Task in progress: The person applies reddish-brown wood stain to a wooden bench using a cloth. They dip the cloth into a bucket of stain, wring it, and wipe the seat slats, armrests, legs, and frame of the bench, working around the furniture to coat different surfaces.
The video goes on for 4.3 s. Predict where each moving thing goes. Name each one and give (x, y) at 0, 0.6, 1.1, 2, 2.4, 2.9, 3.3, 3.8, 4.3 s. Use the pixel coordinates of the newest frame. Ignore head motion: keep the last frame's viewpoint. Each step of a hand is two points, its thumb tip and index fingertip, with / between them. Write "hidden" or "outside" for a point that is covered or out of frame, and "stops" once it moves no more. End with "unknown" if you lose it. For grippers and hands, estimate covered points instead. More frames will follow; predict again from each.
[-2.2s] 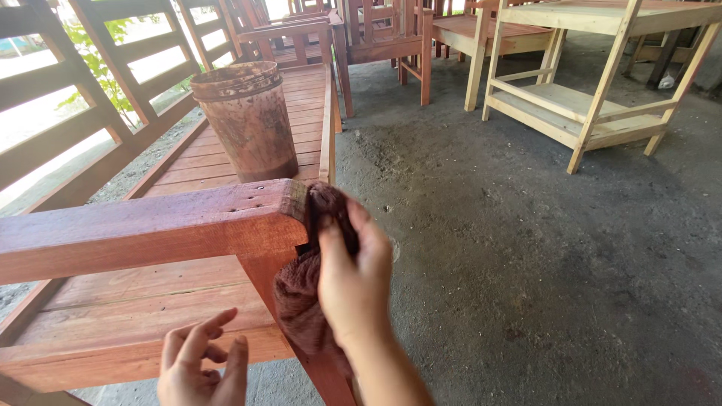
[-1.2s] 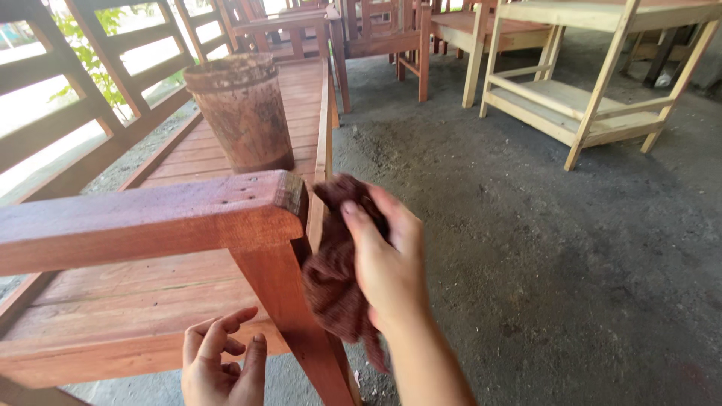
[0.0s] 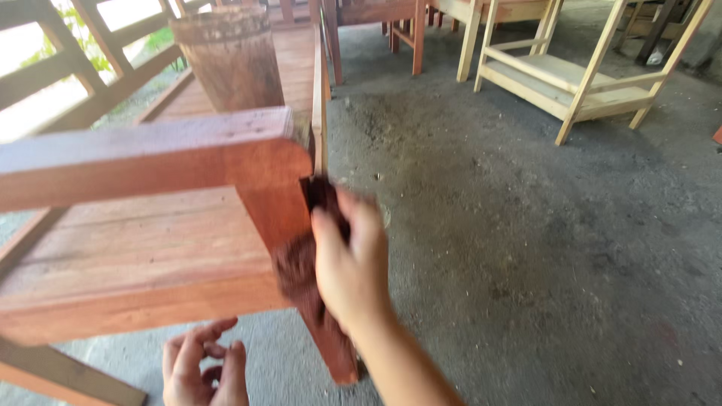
reddish-brown staining cloth: (307, 259) (349, 385) (387, 404) (392, 405) (393, 402) (414, 384) (392, 385) (398, 390) (358, 328)
left hand: (237, 345)/(231, 326) (324, 404)/(324, 388) (376, 380)/(360, 373) (358, 388)/(358, 385) (349, 366)/(373, 376) (382, 359)/(393, 359) (369, 357)/(377, 356) (350, 377)/(322, 370) (288, 384)/(275, 371)
right hand: (316, 209)/(320, 189) (355, 333)/(349, 318) (399, 371)/(386, 359) (419, 369)/(414, 364) (434, 360)/(414, 369) (443, 358)/(427, 353) (424, 363)/(406, 370) (426, 350)/(397, 355) (349, 320)/(355, 307)

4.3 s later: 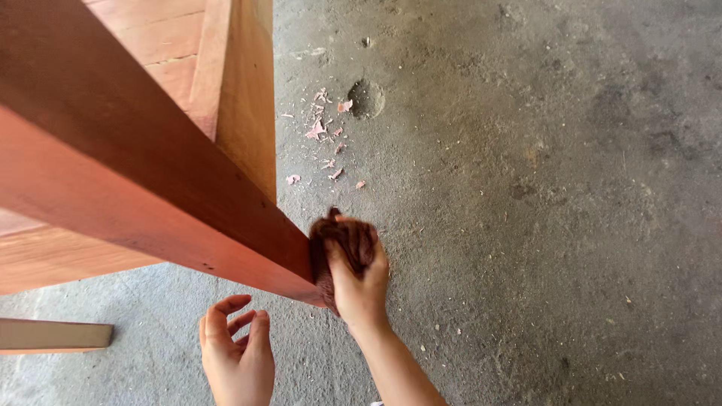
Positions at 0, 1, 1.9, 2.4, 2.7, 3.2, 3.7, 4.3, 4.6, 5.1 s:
reddish-brown staining cloth: (341, 250) (340, 266) (312, 259) (334, 267) (356, 268) (363, 276) (377, 265) (362, 280) (394, 285) (367, 299)
left hand: (263, 314)/(245, 302) (257, 329)/(243, 316) (256, 324)/(242, 311) (262, 328)/(243, 314) (275, 332)/(259, 318) (260, 348)/(243, 336) (260, 350)/(246, 336) stops
right hand: (328, 242)/(336, 223) (325, 268)/(334, 245) (298, 273)/(323, 237) (325, 264)/(336, 241) (352, 268)/(364, 251) (351, 276)/(374, 247) (367, 267)/(383, 245) (350, 271)/(373, 256) (399, 262)/(399, 261) (365, 277)/(374, 272)

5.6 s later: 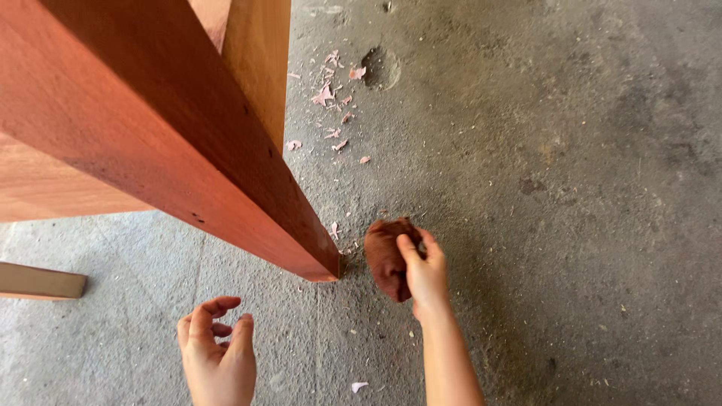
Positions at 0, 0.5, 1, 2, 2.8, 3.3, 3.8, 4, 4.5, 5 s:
reddish-brown staining cloth: (389, 257) (361, 321) (347, 259) (355, 331) (335, 307) (336, 291) (309, 259) (283, 268) (319, 268) (328, 219)
left hand: (247, 318)/(236, 302) (251, 321)/(239, 306) (257, 319)/(247, 304) (312, 299)/(323, 306) (312, 287)/(320, 292) (310, 268)/(310, 278) (261, 225)/(280, 230) (217, 225)/(245, 223) (279, 271)/(298, 267) (293, 176)/(303, 171)
right hand: (400, 234)/(402, 226) (357, 293)/(359, 278) (344, 247)/(357, 232) (366, 304)/(358, 314) (350, 299)/(345, 292) (350, 282)/(345, 275) (341, 252)/(343, 233) (315, 281)/(327, 232) (342, 301)/(325, 274) (425, 307)/(400, 283)

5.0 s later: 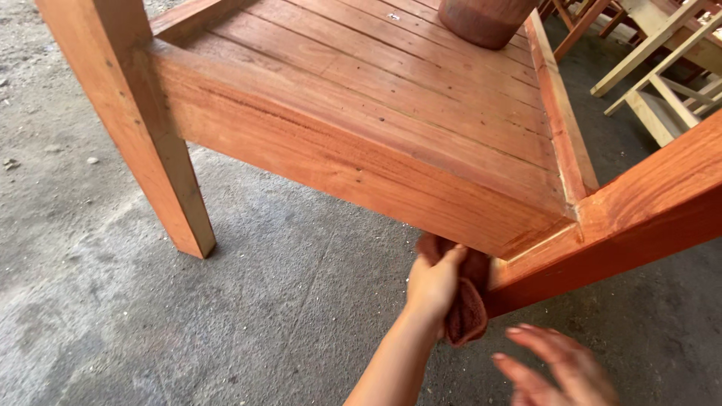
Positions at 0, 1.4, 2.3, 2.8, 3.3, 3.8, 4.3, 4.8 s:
reddish-brown staining cloth: (460, 288) (432, 297) (425, 303) (403, 319) (428, 296) (431, 299) (389, 291) (407, 309)
left hand: (455, 247)/(444, 243) (430, 277)/(420, 275) (434, 282)/(417, 287) (414, 300)/(402, 309) (433, 281)/(418, 278) (435, 292)/(423, 280) (396, 294)/(387, 279) (415, 310)/(404, 295)
right hand: (515, 391)/(505, 362) (523, 366)/(519, 353) (509, 382)/(498, 366) (508, 388)/(497, 371) (466, 385)/(464, 339) outside outside outside

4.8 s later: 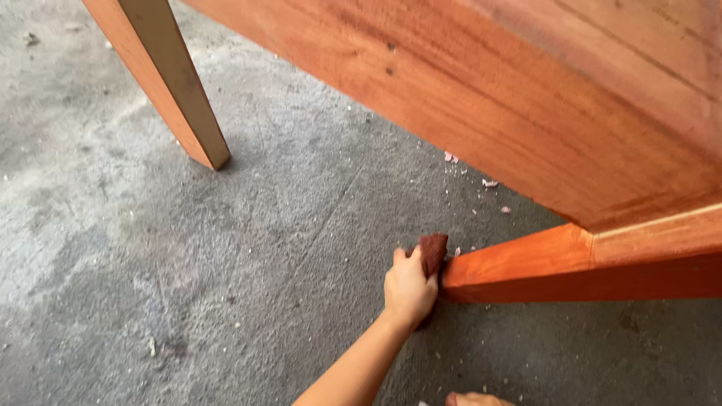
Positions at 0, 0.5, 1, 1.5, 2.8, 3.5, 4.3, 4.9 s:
reddish-brown staining cloth: (431, 265) (418, 263) (453, 270) (513, 263) outside outside outside (686, 98)
left hand: (440, 268)/(430, 249) (427, 258)/(416, 238) (457, 267)/(450, 253) (517, 224)/(519, 213) outside outside outside outside/(679, 57)
right hand: (442, 405)/outside outside outside (418, 372)/(420, 371) (426, 329)/(426, 321) (418, 348)/(414, 335) (409, 352)/(404, 339) (601, 302)/(635, 234)

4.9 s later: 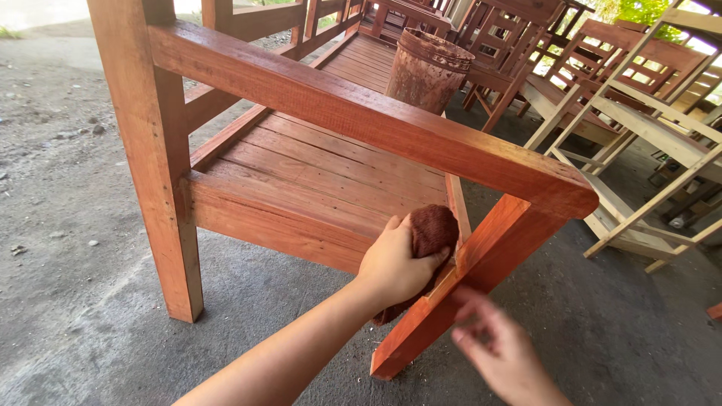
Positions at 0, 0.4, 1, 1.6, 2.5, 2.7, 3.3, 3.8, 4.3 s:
reddish-brown staining cloth: (429, 239) (416, 261) (434, 263) (248, 195) (253, 209) (271, 223) (225, 200) (245, 204) (345, 258)
left hand: (443, 254)/(424, 224) (409, 242)/(422, 249) (342, 207)/(348, 198) (194, 159)/(188, 151) (133, 193)/(111, 165) (179, 184)/(131, 138) (192, 161)/(146, 130) (192, 174)/(144, 138) (191, 174)/(143, 138)
right hand: (448, 332)/(452, 293) (405, 308)/(408, 242) (426, 285)/(432, 236) (182, 167)/(202, 150) (202, 211)/(214, 183) (273, 248)/(269, 207) (225, 217)/(210, 178) (175, 229)/(185, 215) (312, 272)/(299, 257)

